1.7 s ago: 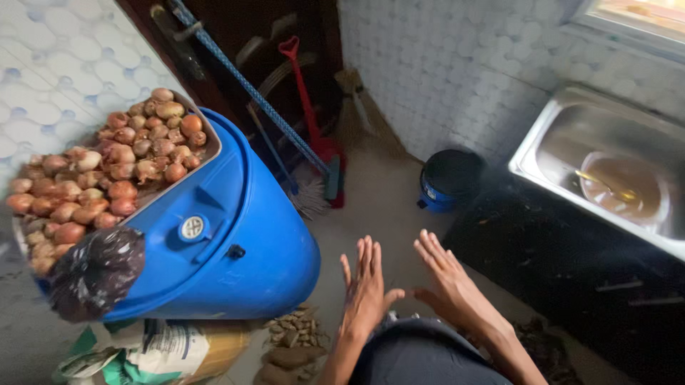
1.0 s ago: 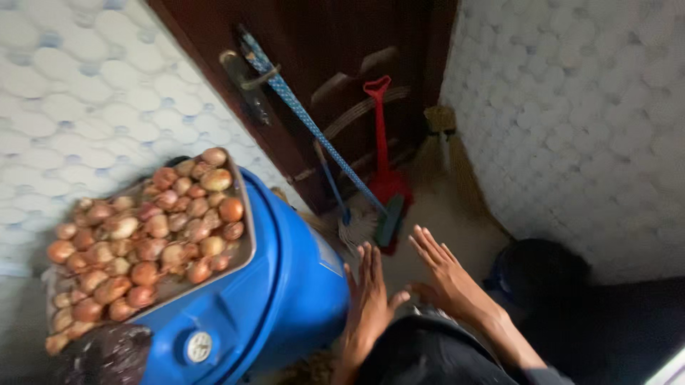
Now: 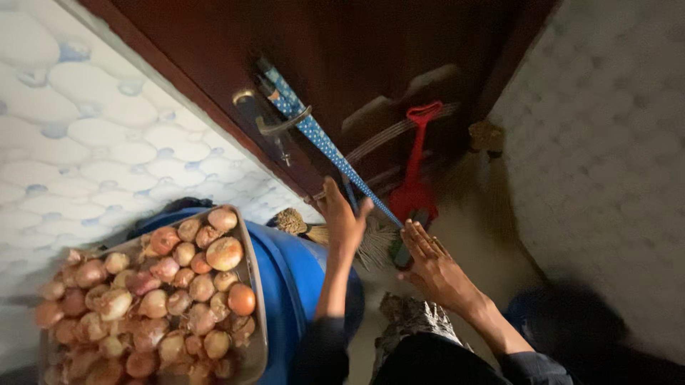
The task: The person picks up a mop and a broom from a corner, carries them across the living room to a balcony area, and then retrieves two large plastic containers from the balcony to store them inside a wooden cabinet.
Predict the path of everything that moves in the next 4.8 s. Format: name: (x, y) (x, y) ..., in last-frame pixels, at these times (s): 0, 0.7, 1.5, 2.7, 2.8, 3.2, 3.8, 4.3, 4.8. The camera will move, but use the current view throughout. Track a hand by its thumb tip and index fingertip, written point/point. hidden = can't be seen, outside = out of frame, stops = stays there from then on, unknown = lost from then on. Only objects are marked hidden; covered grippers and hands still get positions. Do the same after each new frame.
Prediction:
long blue polka-dot broom handle: (330, 150) (348, 155) (392, 145) (333, 359) (330, 379) outside outside outside outside
grey-blue broom head with red bristles: (410, 237) (413, 242) (416, 244) (387, 327) (384, 339) (361, 372) (365, 379) (366, 371) (353, 358)
left hand: (372, 200)/(329, 178) (336, 126)/(325, 133) (402, 126)/(385, 132) (356, 381)/(351, 371) outside outside outside outside outside
right hand: (400, 277)/(406, 230) (436, 286)/(449, 240) (444, 259)/(457, 211) outside/(444, 342) outside/(433, 367) outside outside outside outside

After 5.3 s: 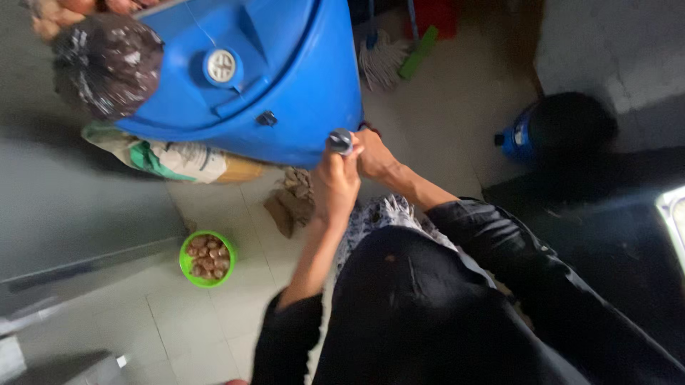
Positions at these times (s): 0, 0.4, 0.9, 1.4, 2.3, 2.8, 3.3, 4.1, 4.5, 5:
long blue polka-dot broom handle: (345, 147) (364, 146) (355, 140) (344, 122) (349, 123) (366, 106) (350, 118) (391, 78) (416, 80) (398, 74)
grey-blue broom head with red bristles: (367, 127) (369, 132) (372, 138) (375, 144) (353, 174) (357, 166) (349, 174) (353, 169) stops
left hand: (362, 147)/(355, 140) (401, 139)/(391, 156) (374, 112)/(356, 103) (357, 93)/(363, 108) (369, 116)/(348, 85) (391, 96)/(364, 103) (378, 107)/(354, 104) (419, 86)/(383, 40) (442, 99)/(437, 71) (426, 77)/(417, 58)
right hand: (340, 151)/(349, 153) (338, 152)/(342, 151) (351, 136)/(345, 144) (341, 147)/(346, 128) (351, 149)/(329, 123) (341, 119)/(351, 115) (337, 140)/(339, 126) (363, 119)/(366, 95) (396, 130)/(394, 117) (401, 113)/(399, 88)

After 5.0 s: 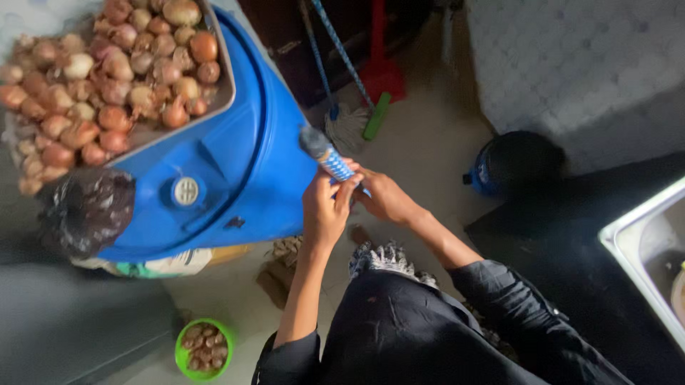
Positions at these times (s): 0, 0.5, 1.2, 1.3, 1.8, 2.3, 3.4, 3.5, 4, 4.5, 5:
long blue polka-dot broom handle: (340, 171) (312, 110) (297, 72) (300, 70) (321, 115) (304, 177) (247, 317) (242, 326) (263, 301) (267, 290) (271, 266)
white string mop head with blue socket: (345, 126) (345, 126) (340, 126) (343, 128) (338, 125) (376, 153) (355, 260) (352, 261) (351, 255) (355, 254) (362, 257)
short blue mop stick with wooden tip: (318, 59) (318, 59) (316, 70) (316, 56) (340, 86) (374, 112) (355, 275) (347, 281) (338, 277) (341, 277) (350, 276)
left hand: (359, 177)/(350, 162) (319, 108)/(309, 98) (306, 69)/(296, 67) (303, 68)/(294, 63) (330, 115)/(326, 110) (319, 183)/(313, 172) (259, 318)/(247, 304) (258, 319)/(246, 305) (270, 307)/(265, 298) (272, 296)/(271, 289) (274, 272)/(267, 261)
right hand: (352, 197)/(346, 177) (356, 120)/(356, 109) (306, 60)/(305, 55) (304, 59)/(304, 54) (340, 95)/(344, 98) (391, 91)/(385, 85) (357, 281)/(351, 277) (351, 291)/(354, 284) (341, 285)/(344, 286) (347, 280)/(349, 279) (346, 282)/(350, 283)

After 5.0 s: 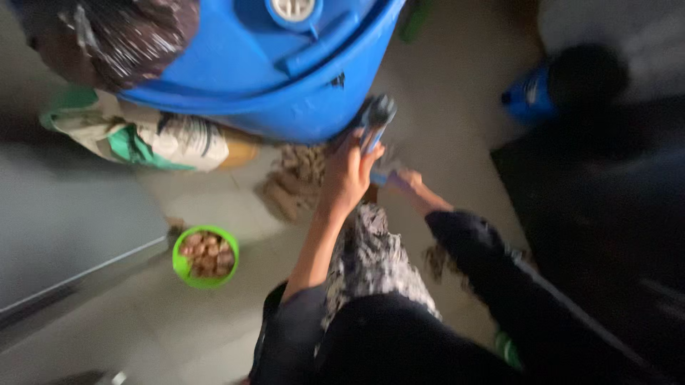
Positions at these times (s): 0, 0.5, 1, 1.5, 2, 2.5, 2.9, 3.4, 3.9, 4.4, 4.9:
long blue polka-dot broom handle: (371, 137) (384, 135) (370, 141) (369, 138) (375, 147) (360, 148) (359, 150) (378, 144) (366, 149) (353, 161) (339, 183)
short blue mop stick with wooden tip: (392, 180) (387, 181) (376, 196) (376, 192) (377, 199) (377, 196) (378, 200) (380, 194) (391, 197) (394, 207) (413, 187)
left hand: (376, 145)/(366, 131) (388, 143)/(381, 130) (374, 155)/(365, 139) (379, 149)/(369, 136) (383, 157)/(372, 140) (370, 157)/(361, 148) (372, 158)/(362, 150) (388, 156)/(378, 148) (377, 161)/(368, 153) (366, 167)/(359, 159) (350, 181)/(346, 173)
right hand: (387, 186)/(390, 187) (387, 205)/(389, 204) (367, 204)/(371, 210) (375, 202)/(378, 206) (375, 207)/(374, 213) (380, 206)/(383, 216) (395, 198)/(390, 209) (389, 205)/(390, 196) (396, 196)/(405, 201) (410, 199)/(404, 195) (427, 160)/(433, 151)

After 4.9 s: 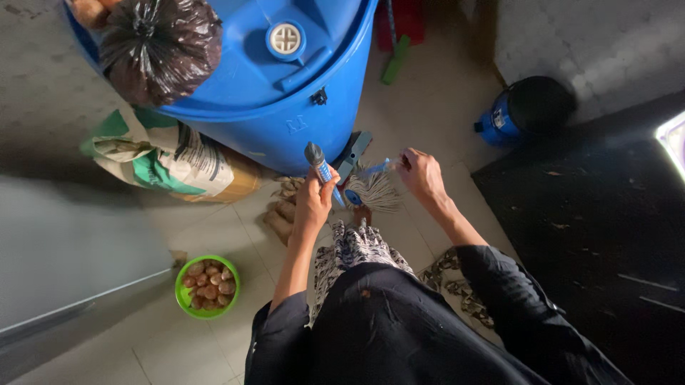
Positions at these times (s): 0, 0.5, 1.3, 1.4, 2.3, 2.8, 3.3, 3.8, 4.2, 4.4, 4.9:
long blue polka-dot broom handle: (326, 179) (301, 195) (291, 187) (292, 185) (293, 173) (313, 183) (391, 170) (399, 208) (401, 217) (405, 205) (405, 209)
short blue mop stick with wooden tip: (380, 167) (349, 159) (340, 156) (337, 156) (329, 161) (267, 207) stops
left hand: (335, 177)/(332, 171) (310, 195)/(308, 190) (301, 185)/(299, 179) (301, 183)/(298, 178) (302, 173)/(299, 169) (323, 182)/(319, 176) (402, 185)/(392, 165) (410, 230)/(406, 210) (405, 232)/(404, 217) stops
right hand: (400, 163)/(404, 156) (354, 158)/(354, 154) (336, 149)/(337, 145) (332, 153)/(336, 150) (342, 159)/(346, 153) (384, 224)/(386, 216) (383, 205)/(385, 195) (382, 217)/(380, 206) (387, 211)/(385, 205) (391, 207)/(389, 201) (386, 216)/(383, 206)

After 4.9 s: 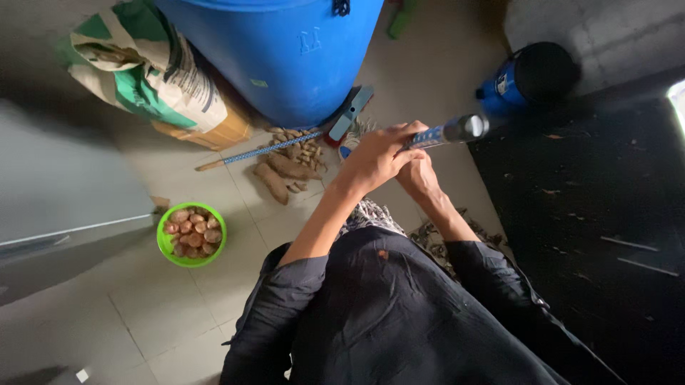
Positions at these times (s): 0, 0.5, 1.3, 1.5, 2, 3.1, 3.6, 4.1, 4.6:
long blue polka-dot broom handle: (420, 140) (411, 147) (394, 150) (405, 145) (397, 133) (405, 151) (406, 132) (410, 117) (421, 115)
left hand: (426, 153)/(425, 133) (413, 159)/(414, 146) (392, 148)/(414, 125) (398, 159)/(414, 120) (407, 140)/(399, 112) (436, 159)/(426, 160) (436, 105)/(424, 126) (441, 91)/(425, 111) (459, 101)/(434, 121)
right hand: (393, 156)/(391, 144) (386, 157)/(385, 143) (381, 159)/(378, 145) (385, 142)/(383, 131) (391, 147)/(390, 143) (380, 147)/(386, 133) (370, 146)/(376, 129) (391, 129)/(393, 119) (382, 119)/(382, 107)

